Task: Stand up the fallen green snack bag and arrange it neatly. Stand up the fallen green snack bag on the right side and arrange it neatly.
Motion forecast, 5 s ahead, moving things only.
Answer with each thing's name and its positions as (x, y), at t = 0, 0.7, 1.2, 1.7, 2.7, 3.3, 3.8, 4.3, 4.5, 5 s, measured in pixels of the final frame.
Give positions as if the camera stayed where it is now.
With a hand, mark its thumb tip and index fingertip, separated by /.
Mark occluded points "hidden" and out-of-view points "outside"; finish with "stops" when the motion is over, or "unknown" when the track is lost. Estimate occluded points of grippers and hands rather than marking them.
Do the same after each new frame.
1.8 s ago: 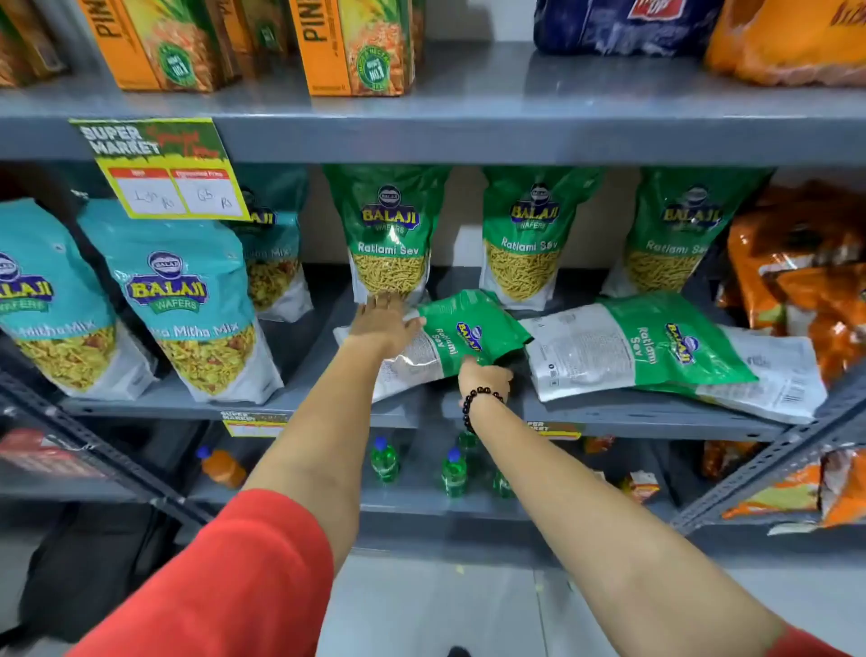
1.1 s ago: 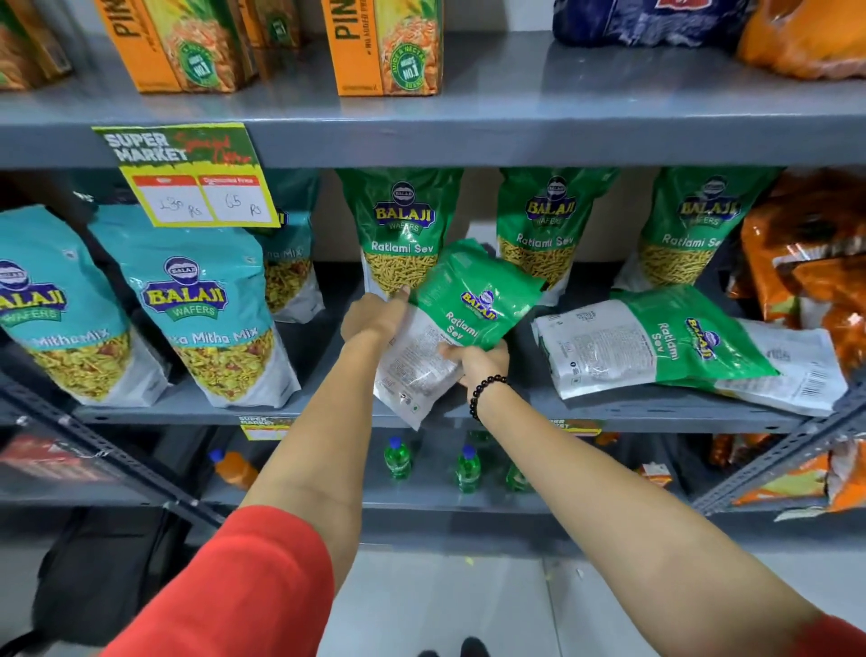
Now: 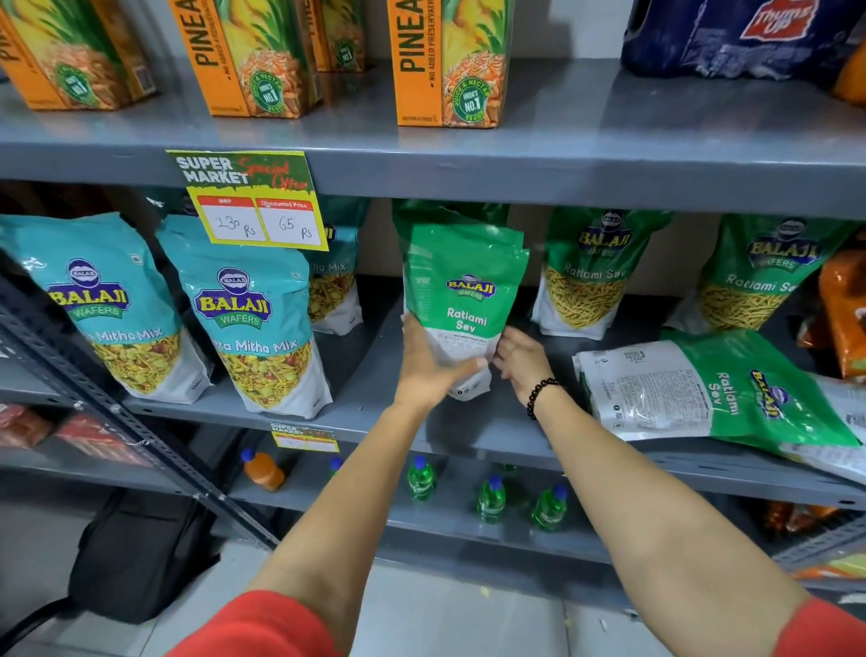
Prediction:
green Balaji Ratlami Sev snack bag: (460, 309) (435, 314) (432, 296) (433, 306) (428, 350) stops
green Balaji Ratlami Sev snack bag: (704, 390) (704, 390) (704, 390) (704, 390) (704, 390) (704, 390) (704, 393) (691, 393) (693, 400) (677, 357)
left hand: (485, 360)/(425, 312) (413, 350)/(413, 327) (432, 360)/(417, 328) (433, 356)/(413, 332) (427, 403)/(399, 376) (480, 439)/(444, 457) (661, 386)/(617, 364) (687, 350)/(638, 327) (689, 358)/(644, 342) (670, 302)/(633, 337)
right hand: (503, 362)/(485, 333) (482, 345)/(491, 309) (446, 353)/(461, 322) (447, 361)/(465, 340) (444, 406)/(462, 382) (536, 421)/(560, 404) (689, 425)/(705, 432) (698, 379)/(693, 401) (695, 378)/(693, 411) (679, 359)/(712, 371)

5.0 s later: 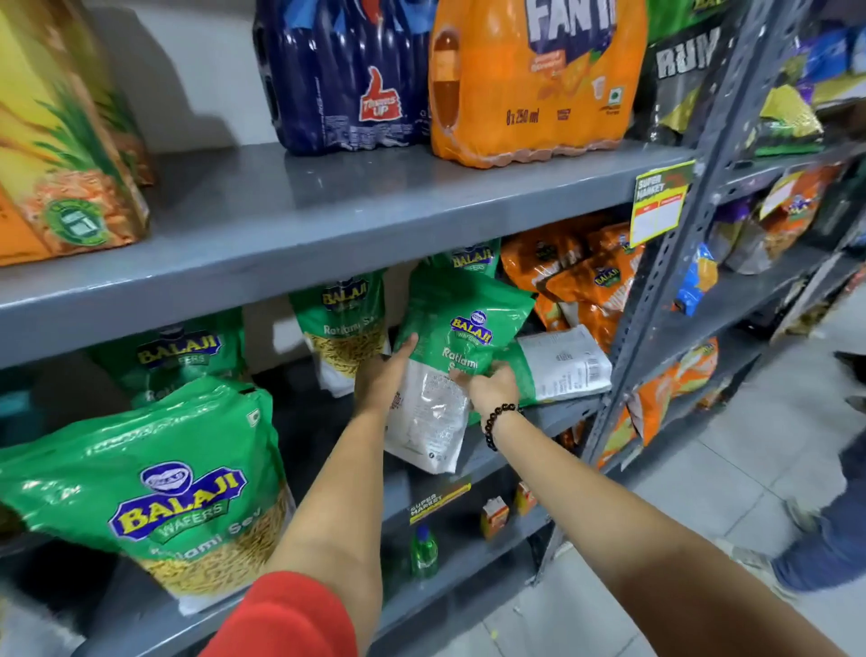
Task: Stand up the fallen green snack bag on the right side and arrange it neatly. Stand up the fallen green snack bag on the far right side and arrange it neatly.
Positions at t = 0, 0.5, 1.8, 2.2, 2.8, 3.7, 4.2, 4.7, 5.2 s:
green Balaji Ratlami Sev snack bag: (449, 366) (371, 353) (395, 366) (377, 358) (379, 355) (411, 407) stops
left hand: (417, 331)/(407, 369) (342, 356)/(344, 366) (351, 411)/(332, 388) (376, 403)/(331, 370) (387, 394)/(354, 381) (420, 448)/(377, 440) (419, 447)/(376, 446) (492, 456)/(449, 475) (538, 373)/(502, 399)
right hand: (446, 371)/(473, 368) (391, 362)/(398, 332) (412, 396)/(426, 354) (413, 366)/(411, 332) (400, 401)/(404, 367) (432, 448)/(434, 415) (438, 448)/(443, 402) (505, 426)/(514, 386) (536, 347)/(536, 333)

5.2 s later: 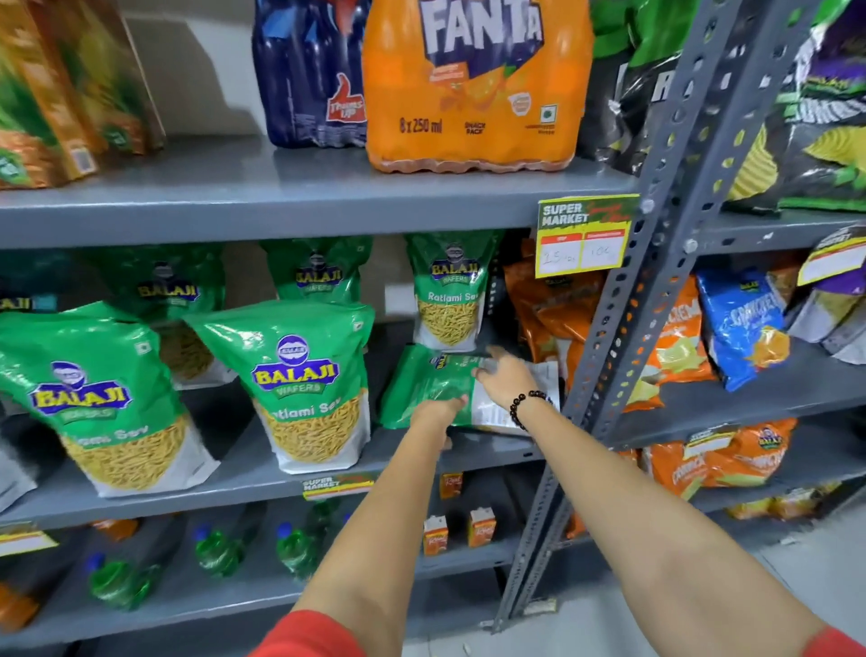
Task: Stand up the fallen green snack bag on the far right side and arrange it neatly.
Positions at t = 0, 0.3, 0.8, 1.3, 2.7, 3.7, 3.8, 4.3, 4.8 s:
green Balaji Ratlami Sev snack bag: (470, 392) (469, 391) (468, 392) (462, 366) (460, 334) (457, 332) stops
left hand: (470, 394)/(439, 412) (462, 375)/(448, 391) (458, 387)/(446, 395) (425, 355)/(420, 359) (451, 307)/(466, 314) (454, 341)/(440, 324) (447, 343)/(441, 317) (426, 330)/(434, 322) (462, 339)/(439, 337)
right hand: (474, 368)/(488, 355) (463, 355)/(483, 351) (470, 357)/(482, 362) (501, 335)/(487, 343) (492, 345)/(489, 333) (493, 326)/(486, 312) (489, 332)/(486, 314) (460, 349)/(471, 321) (464, 372)/(481, 332)

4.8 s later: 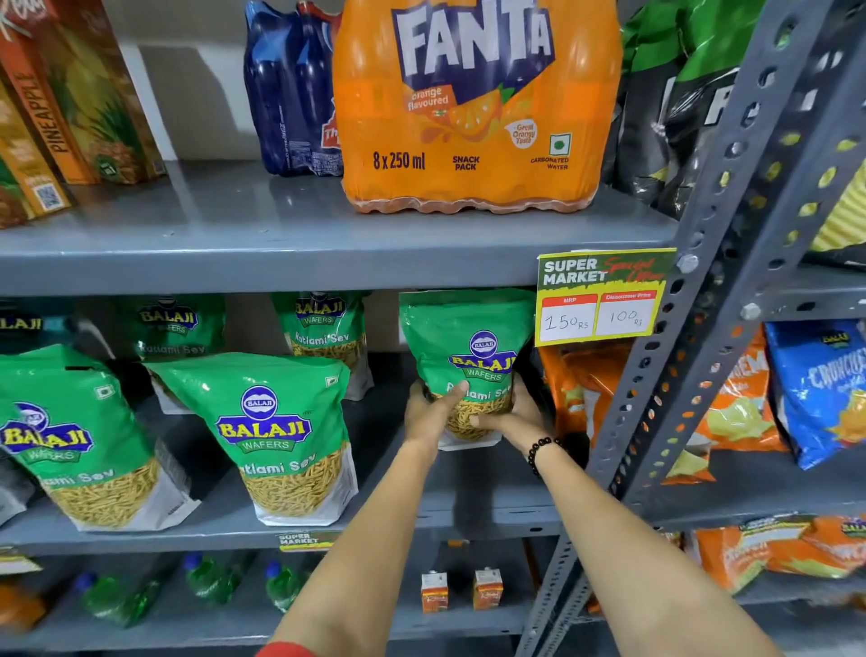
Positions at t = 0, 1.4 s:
green Balaji Ratlami Sev snack bag: (470, 368) (481, 416)
left hand: (467, 388)/(444, 381) (472, 448)/(448, 440)
right hand: (467, 425)/(493, 377) (485, 476)/(500, 449)

